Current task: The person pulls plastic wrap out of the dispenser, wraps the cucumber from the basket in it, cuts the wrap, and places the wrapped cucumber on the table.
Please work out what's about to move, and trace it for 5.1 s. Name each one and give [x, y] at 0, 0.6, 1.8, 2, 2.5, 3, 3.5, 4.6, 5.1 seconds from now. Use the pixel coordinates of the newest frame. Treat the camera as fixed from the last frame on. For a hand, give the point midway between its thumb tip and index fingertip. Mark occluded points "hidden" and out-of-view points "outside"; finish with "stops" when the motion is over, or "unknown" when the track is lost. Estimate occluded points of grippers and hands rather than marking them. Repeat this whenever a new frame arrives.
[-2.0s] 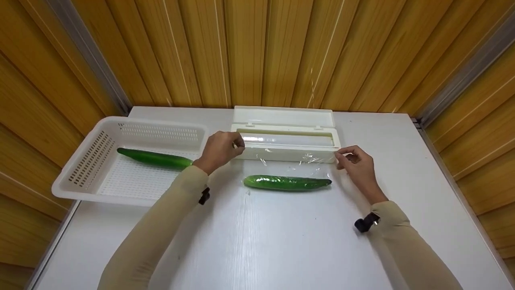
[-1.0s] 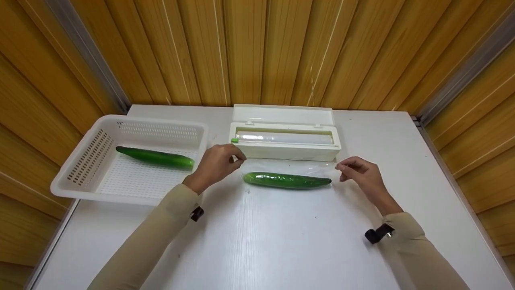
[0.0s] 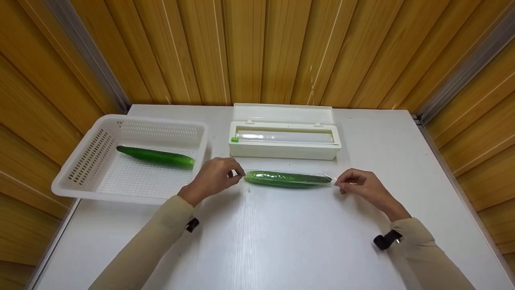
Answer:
right hand: [343, 187] [340, 194] [332, 191] [333, 191] [329, 183] stops

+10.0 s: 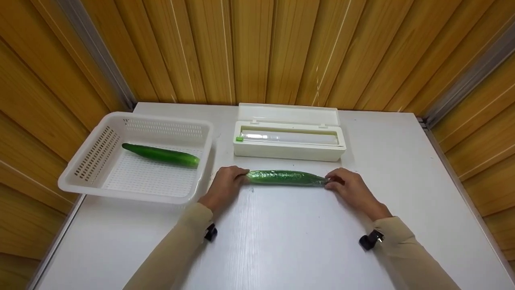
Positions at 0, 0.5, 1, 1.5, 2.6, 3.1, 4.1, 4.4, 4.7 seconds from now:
green cucumber: [286, 177] [287, 178] [288, 180] [290, 179] [311, 178] [323, 175] [344, 175] [352, 175] [361, 175]
clear plastic wrap sheet: [286, 177] [287, 178] [288, 180] [290, 179] [311, 178] [323, 175] [344, 175] [352, 175] [361, 175]
left hand: [253, 177] [253, 177] [256, 180] [255, 180] [280, 181] [292, 180] [311, 178] [319, 179] [327, 179]
right hand: [330, 185] [332, 184] [333, 183] [334, 184] [355, 182] [368, 179] [387, 180] [396, 180] [405, 180]

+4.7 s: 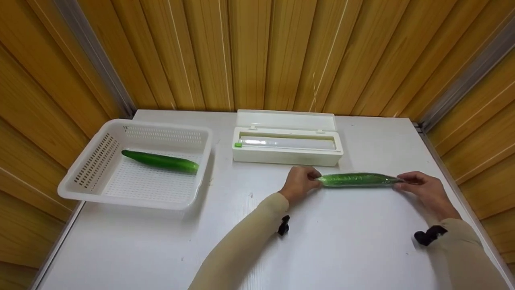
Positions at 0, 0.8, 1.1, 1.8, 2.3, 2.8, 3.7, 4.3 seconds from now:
green cucumber: [359, 180] [373, 178] [376, 178] [382, 178] stops
clear plastic wrap sheet: [359, 180] [373, 178] [376, 178] [382, 178] stops
left hand: [325, 184] [340, 183] [343, 182] [347, 179] [347, 179] [346, 177] [336, 161] [303, 145]
right hand: [402, 184] [417, 184] [421, 184] [428, 183] [430, 183] [431, 181] [413, 164] [374, 147]

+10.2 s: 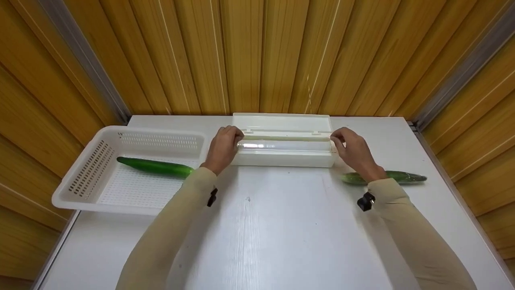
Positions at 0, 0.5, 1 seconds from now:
left hand: [244, 139] [245, 134] [244, 128]
right hand: [337, 140] [340, 135] [343, 129]

